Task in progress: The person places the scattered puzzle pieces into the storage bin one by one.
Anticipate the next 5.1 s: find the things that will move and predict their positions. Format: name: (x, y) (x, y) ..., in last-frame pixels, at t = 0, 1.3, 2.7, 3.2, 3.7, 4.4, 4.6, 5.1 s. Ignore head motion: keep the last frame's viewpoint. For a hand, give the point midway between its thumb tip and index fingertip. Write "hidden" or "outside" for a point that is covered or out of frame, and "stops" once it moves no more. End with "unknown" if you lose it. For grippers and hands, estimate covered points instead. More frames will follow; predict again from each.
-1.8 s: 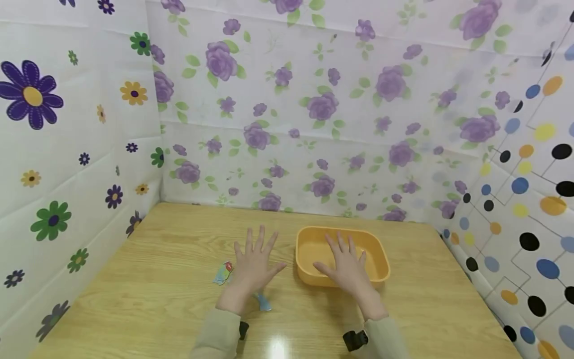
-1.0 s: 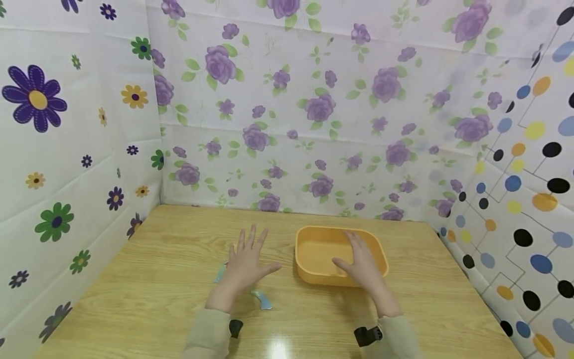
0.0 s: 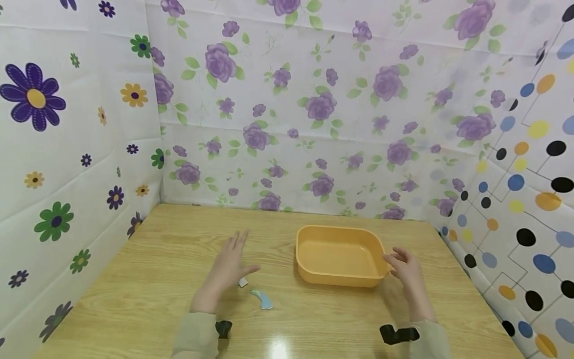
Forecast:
green and red puzzle piece: hidden hidden (226, 266) (225, 267) (224, 264) (218, 257) (221, 258) (237, 252)
left hand: (251, 246) (224, 248) (222, 261) (225, 266) (224, 263) (217, 256) (220, 256) (235, 250)
right hand: (382, 248) (376, 264) (373, 262) stops

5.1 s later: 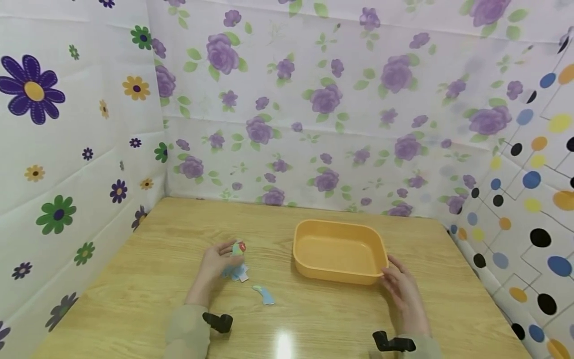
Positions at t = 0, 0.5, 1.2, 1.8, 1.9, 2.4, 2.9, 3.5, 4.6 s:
green and red puzzle piece: (239, 248) (261, 234) (304, 226) (338, 230) (344, 231) (357, 240) (362, 248) (358, 252) (359, 257)
left hand: (238, 246) (259, 232) (301, 224) (335, 228) (340, 229) (354, 238) (357, 246) (355, 251) (354, 246)

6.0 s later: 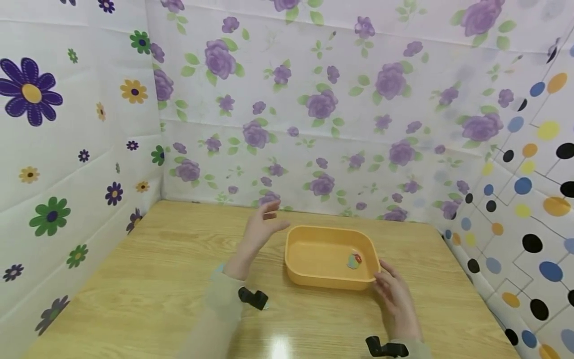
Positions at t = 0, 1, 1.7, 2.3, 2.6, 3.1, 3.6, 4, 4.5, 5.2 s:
left hand: (282, 211) (222, 233) (214, 251) (214, 261) (215, 263) (217, 271) (218, 272) (217, 264) (217, 262) (212, 262)

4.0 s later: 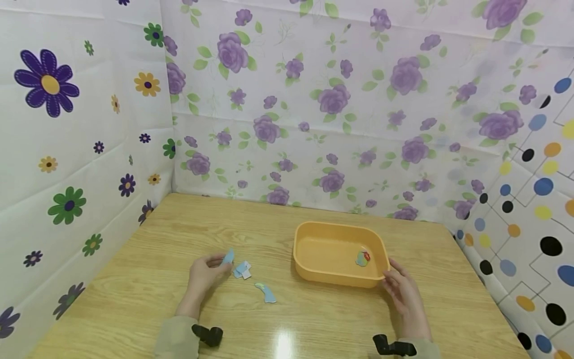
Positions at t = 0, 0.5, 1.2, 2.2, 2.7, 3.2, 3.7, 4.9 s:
light blue puzzle piece: (228, 258) (228, 257) (228, 256) (232, 255) (241, 246) (269, 234) (305, 228) (354, 236)
left hand: (226, 258) (227, 256) (222, 255) (222, 253) (233, 243) (260, 232) (294, 224) (343, 231)

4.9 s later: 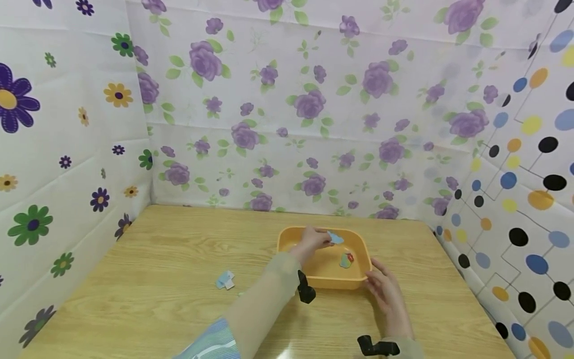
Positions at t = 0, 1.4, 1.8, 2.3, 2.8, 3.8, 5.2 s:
light blue puzzle piece: (335, 238) (332, 253) stops
left hand: (325, 234) (324, 248) (322, 245) (321, 246) (321, 240) (280, 222) (228, 251)

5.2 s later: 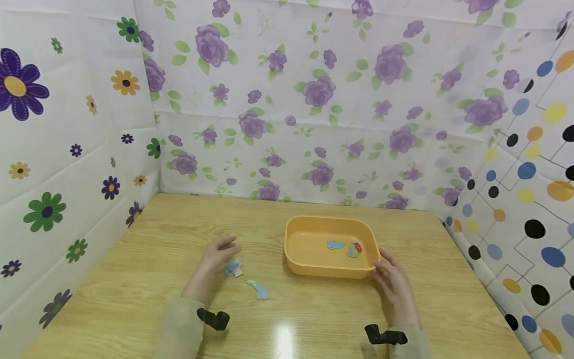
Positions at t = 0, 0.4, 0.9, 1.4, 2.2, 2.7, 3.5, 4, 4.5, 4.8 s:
blue and white puzzle piece: (235, 267) (235, 267) (235, 265) (234, 265) (232, 258) (233, 256) (238, 248) (252, 241) (273, 233) (290, 229)
left hand: (236, 241) (234, 254) (237, 264) (236, 265) (232, 253) (234, 252) (239, 245) (248, 237) (267, 228) (284, 224)

